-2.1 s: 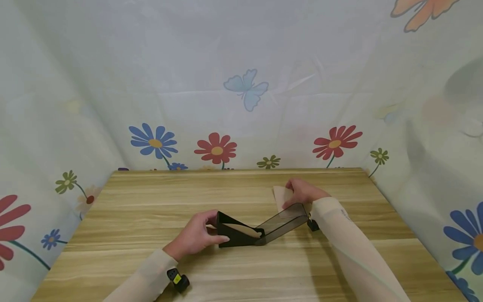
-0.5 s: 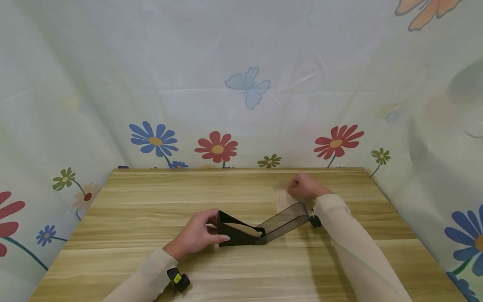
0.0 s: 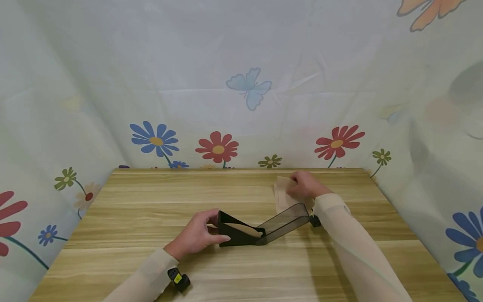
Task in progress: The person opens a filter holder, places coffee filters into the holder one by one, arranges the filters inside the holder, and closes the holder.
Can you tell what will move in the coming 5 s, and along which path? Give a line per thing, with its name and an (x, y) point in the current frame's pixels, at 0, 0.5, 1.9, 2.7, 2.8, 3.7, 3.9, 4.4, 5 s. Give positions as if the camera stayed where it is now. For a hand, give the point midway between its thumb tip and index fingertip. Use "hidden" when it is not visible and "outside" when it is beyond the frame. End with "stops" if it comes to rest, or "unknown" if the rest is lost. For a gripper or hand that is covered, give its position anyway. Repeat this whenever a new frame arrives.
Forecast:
brown paper coffee filter: (287, 185) (286, 183) (288, 184) (281, 182) (279, 183) (258, 198) (258, 203) (253, 211) (247, 216)
right hand: (292, 188) (291, 186) (290, 180) (286, 178) (284, 179) (261, 194) (260, 198) (255, 206) (250, 212)

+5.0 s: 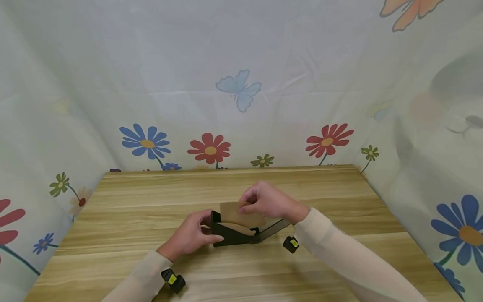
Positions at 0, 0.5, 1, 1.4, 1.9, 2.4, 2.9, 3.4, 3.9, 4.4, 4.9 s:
brown paper coffee filter: (239, 216) (235, 219) (234, 220) (234, 221) (234, 223) (234, 223) (233, 225) (233, 225) (233, 226) (236, 227) (237, 227)
right hand: (242, 211) (239, 216) (240, 218) (240, 220) (240, 222) (239, 223) (238, 225) (239, 226) (237, 225) (236, 223) (240, 221)

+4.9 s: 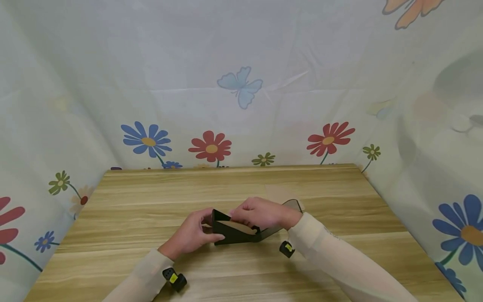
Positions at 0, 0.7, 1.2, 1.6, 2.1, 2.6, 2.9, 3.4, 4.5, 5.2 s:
right hand: (240, 219) (247, 201) (260, 189) (273, 182) (279, 186) (279, 189) (279, 193) stops

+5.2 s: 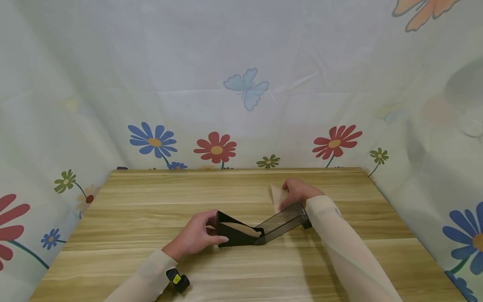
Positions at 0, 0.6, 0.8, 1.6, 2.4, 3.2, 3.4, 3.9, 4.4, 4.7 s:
brown paper coffee filter: (281, 197) (283, 197) (283, 196) (291, 191) (292, 183) (278, 185) (273, 187) (261, 198) (256, 207) (254, 210)
right hand: (284, 196) (285, 198) (284, 198) (292, 190) (292, 182) (281, 185) (276, 187) (269, 195) (262, 204) (256, 208)

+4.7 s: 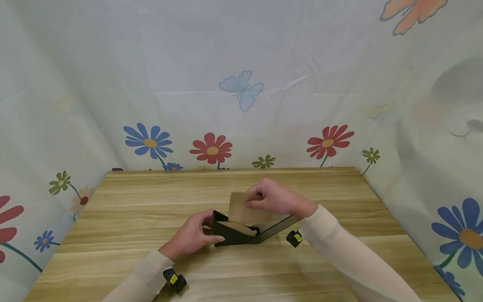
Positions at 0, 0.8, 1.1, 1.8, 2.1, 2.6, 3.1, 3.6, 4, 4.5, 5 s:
brown paper coffee filter: (248, 208) (241, 213) (239, 216) (237, 220) (236, 221) (235, 221) (234, 222) (235, 223) stops
right hand: (250, 207) (247, 213) (246, 216) (244, 221) (243, 220) (241, 222) (239, 224) (238, 225) stops

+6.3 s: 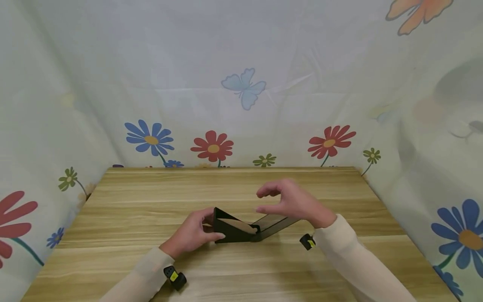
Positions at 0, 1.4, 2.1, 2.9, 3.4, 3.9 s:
right hand: (259, 202) (284, 208) (264, 207) (240, 209) (233, 212) (229, 213)

